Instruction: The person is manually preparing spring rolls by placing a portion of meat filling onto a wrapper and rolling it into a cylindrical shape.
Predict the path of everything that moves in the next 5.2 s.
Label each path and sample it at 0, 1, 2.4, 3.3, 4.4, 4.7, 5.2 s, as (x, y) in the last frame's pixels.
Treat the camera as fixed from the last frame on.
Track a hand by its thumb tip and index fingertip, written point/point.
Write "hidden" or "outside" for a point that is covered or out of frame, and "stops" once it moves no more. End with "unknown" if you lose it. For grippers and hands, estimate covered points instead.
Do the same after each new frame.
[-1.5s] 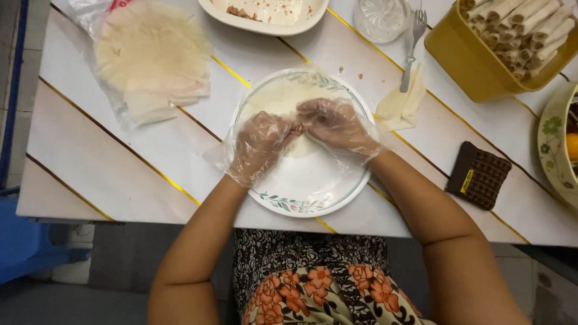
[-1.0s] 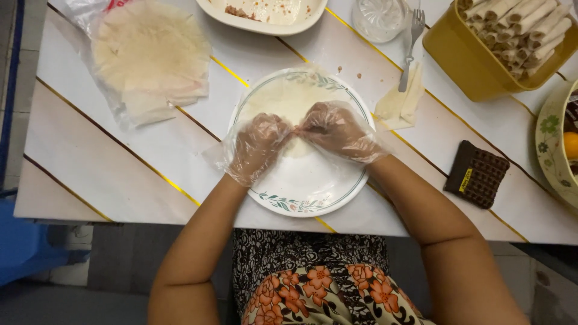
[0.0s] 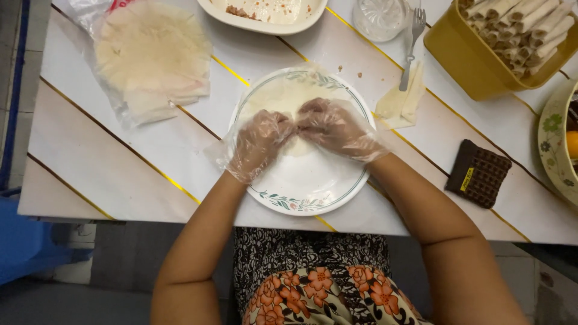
left hand: (293, 133)/(288, 128) (286, 133)/(285, 129) (293, 132)/(296, 127) (295, 130)/(300, 125) (290, 129)/(296, 124) (291, 129)/(297, 123) (290, 103)/(292, 92)
right hand: (301, 138)/(293, 127) (310, 132)/(304, 124) (299, 135)/(295, 123) (301, 127)/(298, 118) (301, 125)/(296, 114) (302, 126)/(295, 115) (312, 128)/(305, 108)

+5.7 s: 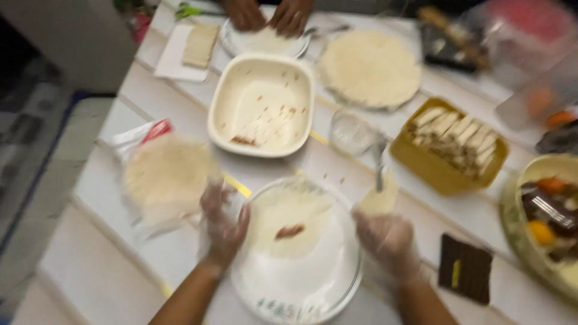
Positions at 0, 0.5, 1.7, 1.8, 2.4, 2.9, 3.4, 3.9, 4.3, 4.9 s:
left hand: (246, 204)/(227, 186) (249, 199)/(238, 183) (290, 233)/(289, 229) (290, 235)/(288, 229) (293, 235)/(289, 230) (287, 236)/(287, 228) (288, 237)/(290, 232) (289, 237)/(290, 226) (290, 237)/(293, 231) (291, 238)/(293, 230)
right hand: (367, 222)/(363, 223) (367, 231)/(363, 227) (296, 240)/(292, 234) (297, 239)/(292, 231) (297, 237)/(293, 230) (299, 234)/(291, 226) (305, 233)/(299, 228) (304, 232)/(300, 220) (310, 230)/(298, 216) (296, 233)/(293, 215)

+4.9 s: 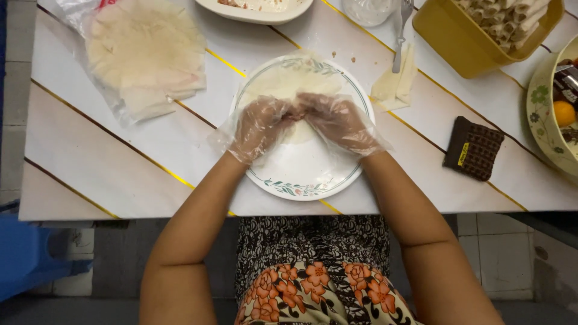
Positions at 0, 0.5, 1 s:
right hand: (300, 116)/(297, 96) (300, 121)/(292, 108) (299, 119)/(293, 104)

